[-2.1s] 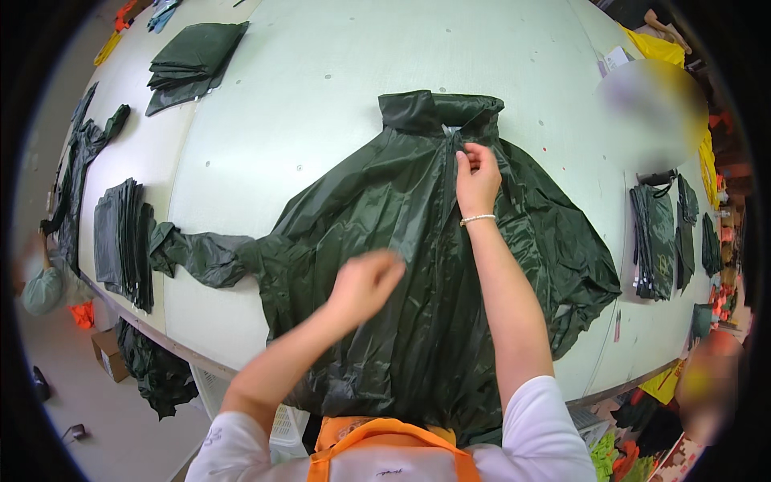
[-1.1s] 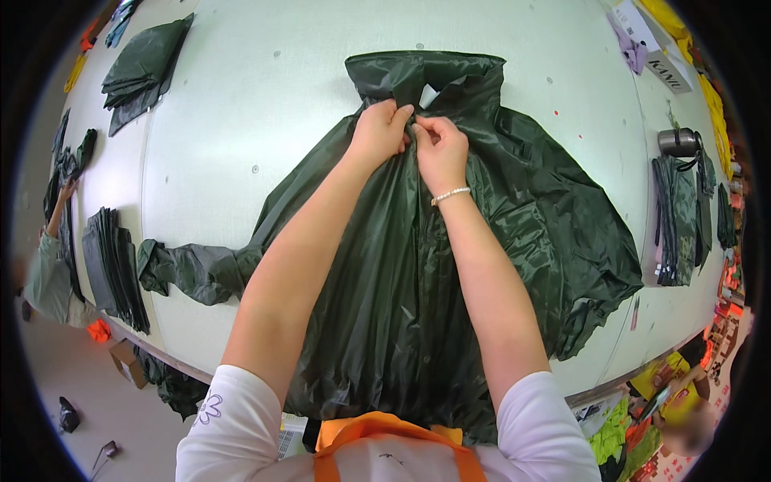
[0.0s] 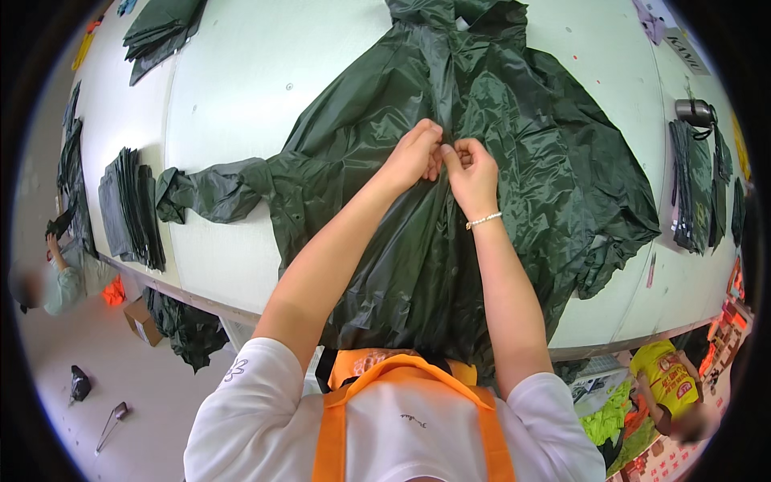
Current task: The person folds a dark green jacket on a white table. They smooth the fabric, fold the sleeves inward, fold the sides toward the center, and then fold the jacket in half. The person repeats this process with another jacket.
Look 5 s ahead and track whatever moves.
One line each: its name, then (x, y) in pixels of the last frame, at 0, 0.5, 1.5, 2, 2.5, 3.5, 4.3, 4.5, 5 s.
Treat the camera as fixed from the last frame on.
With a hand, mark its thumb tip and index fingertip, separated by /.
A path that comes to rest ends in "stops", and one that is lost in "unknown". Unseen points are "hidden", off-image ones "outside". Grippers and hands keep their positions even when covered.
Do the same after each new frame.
dark green jacket: (440, 175) (433, 205) (436, 177) (438, 189) (447, 211) (435, 214) (438, 214) stops
left hand: (438, 129)/(439, 143) (339, 255)/(325, 223) (446, 186)/(432, 189) (441, 180)/(443, 193) (443, 293)/(424, 299) (430, 304)/(427, 300) (288, 287)/(268, 270) (290, 325)/(271, 321) (284, 326)/(289, 318)
right hand: (444, 148)/(451, 151) (496, 288)/(524, 263) (455, 201)/(462, 194) (446, 196)/(453, 194) (449, 300)/(458, 297) (436, 306)/(445, 306) (552, 314)/(570, 304) (531, 352)/(537, 350) (521, 357)/(521, 353)

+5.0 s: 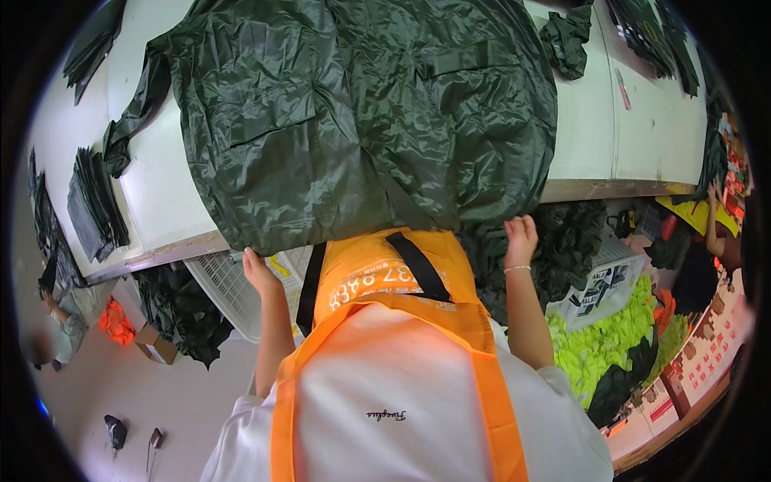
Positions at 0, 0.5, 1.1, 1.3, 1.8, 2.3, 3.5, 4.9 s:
dark green jacket: (359, 72) (352, 63) (352, 45) (357, 42) (350, 43) (365, 52) (304, 49) (313, 44)
small thread snips: (623, 89) (623, 89) (623, 89) (623, 89) (623, 89) (623, 89) hidden (277, 74)
left hand: (245, 250)/(250, 243) (260, 232)/(235, 216) (370, 168)/(351, 176) (386, 173)/(368, 185) (385, 176)/(375, 191) (371, 179)/(361, 143) (240, 142)/(227, 121) (277, 61)/(283, 65)
right hand: (518, 216)/(516, 214) (512, 194)/(530, 170) (400, 176)/(417, 171) (402, 191)/(406, 184) (382, 195)/(390, 189) (525, 102)/(520, 96) (332, 98)/(331, 87) (285, 76)/(299, 63)

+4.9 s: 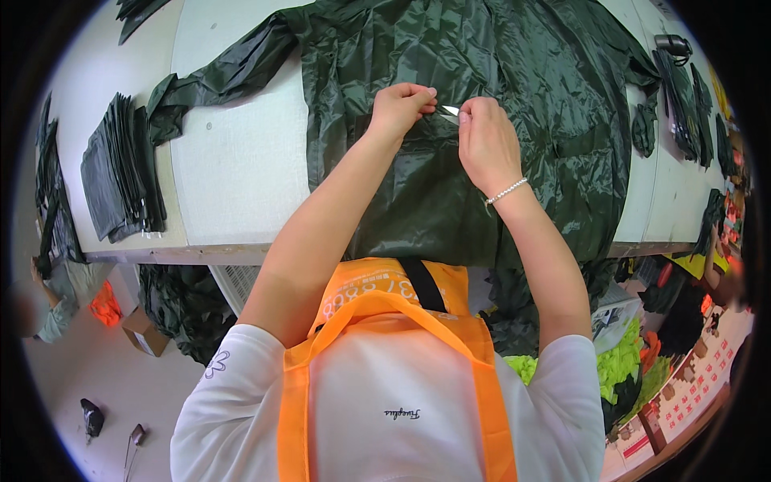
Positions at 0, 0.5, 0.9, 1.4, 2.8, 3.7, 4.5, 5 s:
dark green jacket: (476, 90) (471, 80) (469, 88) (471, 112) (478, 119) stops
small thread snips: (455, 114) (453, 107) (494, 116) (502, 165) (507, 179) hidden (565, 211) (523, 213)
left hand: (432, 90)/(431, 95) (434, 91)/(431, 95) (319, 257)/(313, 251) (423, 192)/(426, 161) (440, 168)/(438, 166) (442, 173)/(441, 172) (439, 172)/(440, 168) (426, 127)/(425, 114)
right hand: (454, 117)/(470, 109) (450, 113)/(465, 108) (471, 131)/(473, 114) (477, 167)/(480, 153) (487, 166)/(490, 165) (482, 185)/(484, 185) (540, 213)/(542, 216) (505, 204)/(514, 190)

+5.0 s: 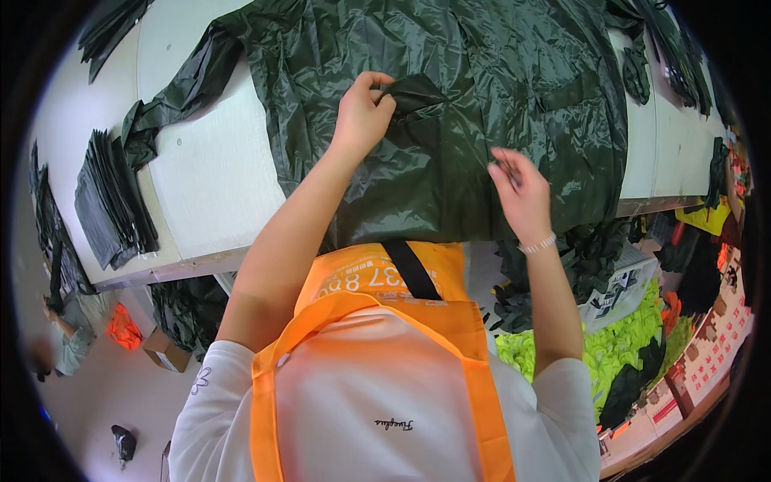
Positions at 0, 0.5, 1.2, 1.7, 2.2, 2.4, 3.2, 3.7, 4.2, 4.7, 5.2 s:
dark green jacket: (446, 78) (446, 69) (443, 74) (442, 72) (445, 65) (445, 61) (442, 61) (441, 59) (440, 57) (426, 69) (395, 68)
small thread snips: (511, 176) (482, 97) (453, 111) (449, 107) (467, 93) (462, 81) (465, 57) (466, 50) (470, 55) (460, 99) (511, 88)
left hand: (391, 100)/(388, 87) (404, 95)/(392, 91) (401, 126)/(392, 123) (402, 127)/(392, 123) (404, 90)/(398, 91) (413, 84)/(412, 81) (345, 102)/(341, 105) (320, 95)/(321, 96) (267, 106)/(271, 99) (193, 118)/(193, 134) (235, 107)/(219, 78)
right hand: (490, 169)/(498, 153) (466, 91)/(475, 89) (456, 112)/(459, 115) (452, 108)/(455, 113) (442, 88)/(449, 83) (439, 76)/(446, 76) (446, 59)/(444, 65) (443, 56)/(443, 62) (443, 56)/(444, 61) (443, 102)/(443, 105) (531, 60)/(467, 41)

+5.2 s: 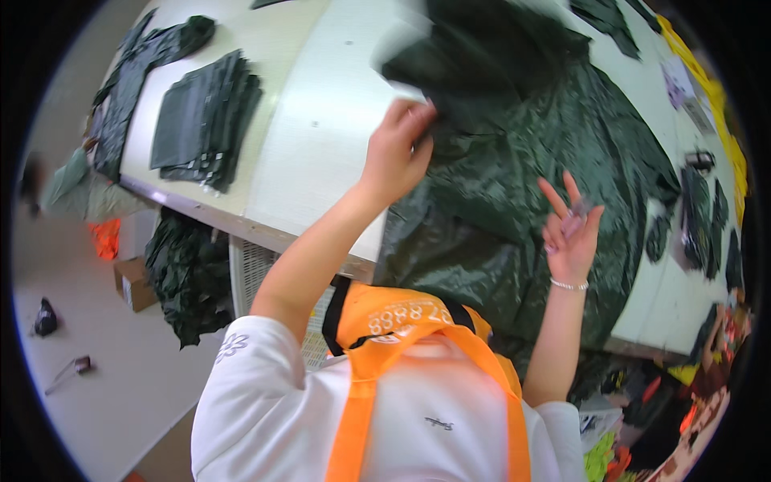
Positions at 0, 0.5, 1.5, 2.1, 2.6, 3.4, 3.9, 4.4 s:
dark green jacket: (530, 181) (521, 233) (543, 266) (558, 247) (552, 246) (546, 244) (548, 228) (546, 247)
small thread snips: (576, 219) (516, 284) (526, 319) (550, 273) (529, 281) (503, 283) (523, 272) (523, 274)
left hand: (419, 138)/(427, 112) (441, 301)/(438, 273) (481, 293)/(487, 261) (498, 295)/(504, 277) (501, 290)/(505, 276) (496, 262)/(497, 258) (397, 325)/(388, 319) (484, 274)/(494, 247)
right hand: (594, 206)/(563, 180) (495, 284)/(503, 261) (507, 318)/(513, 308) (529, 276)/(535, 273) (519, 283)/(524, 276) (506, 288)/(513, 280) (499, 277)/(502, 266) (498, 283)/(504, 270)

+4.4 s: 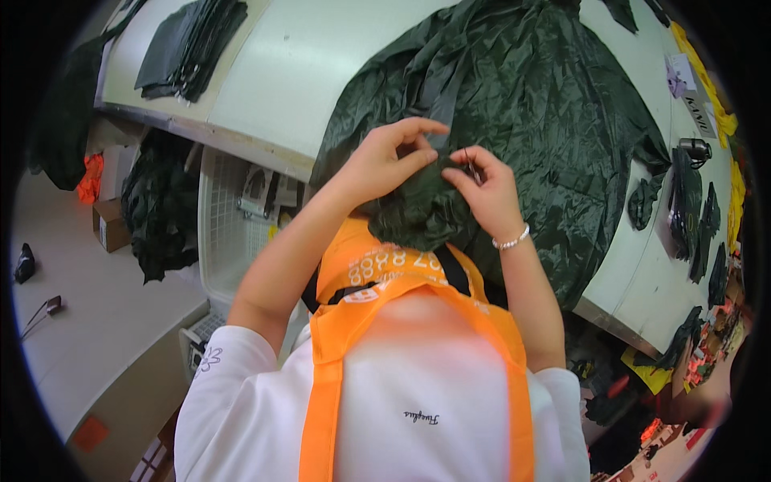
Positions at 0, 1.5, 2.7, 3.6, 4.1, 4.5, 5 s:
dark green jacket: (500, 139) (513, 117) (507, 118) (497, 111) (495, 123) (506, 121) (516, 121)
small thread snips: (473, 170) (489, 153) (476, 161) (515, 135) (433, 197) (569, 171) (576, 221)
left hand: (424, 157)/(439, 131) (446, 129)/(443, 128) (456, 145)/(454, 145) (386, 200)/(427, 135) (417, 114)/(411, 111) (429, 161)/(413, 153) (395, 148)/(384, 131)
right hand: (443, 175)/(451, 163) (481, 155)/(488, 148) (481, 167)/(487, 157) (496, 129)/(500, 133) (406, 195)/(430, 187) (533, 178)/(538, 176) (538, 202)/(558, 219)

